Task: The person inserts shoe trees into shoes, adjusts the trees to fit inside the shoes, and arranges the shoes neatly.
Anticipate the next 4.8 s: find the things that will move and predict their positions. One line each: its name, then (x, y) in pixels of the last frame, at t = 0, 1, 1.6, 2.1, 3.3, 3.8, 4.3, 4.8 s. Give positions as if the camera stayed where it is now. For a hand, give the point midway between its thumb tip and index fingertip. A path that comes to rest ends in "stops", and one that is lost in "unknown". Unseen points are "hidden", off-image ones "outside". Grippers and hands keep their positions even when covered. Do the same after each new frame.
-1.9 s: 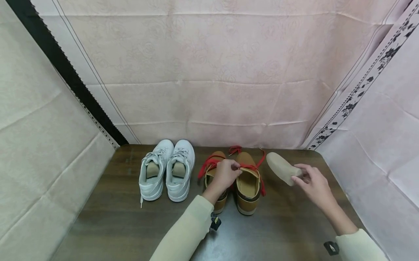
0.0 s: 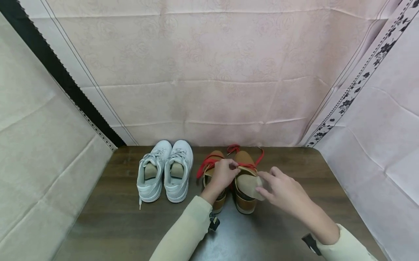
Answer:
beige shoe tree: (251, 186) (245, 183) (243, 180) stops
left hand: (238, 169) (238, 169) (239, 169) (239, 169) (239, 168) (239, 168) (239, 169) (229, 164)
right hand: (255, 182) (248, 179) (243, 178) (245, 177) (244, 172) (243, 172) (244, 173) (255, 172)

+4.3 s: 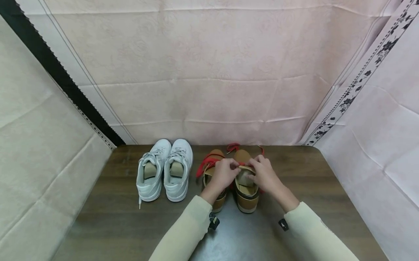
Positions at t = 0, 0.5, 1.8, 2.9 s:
beige shoe tree: (245, 178) (246, 178) (235, 175) (230, 167)
brown shoe with red laces: (246, 182) (247, 183) (236, 178) (231, 170)
brown shoe with red laces: (213, 178) (213, 178) (212, 178) (209, 169)
left hand: (239, 168) (229, 163) (202, 173) (199, 168)
right hand: (244, 172) (255, 171) (243, 174) (238, 167)

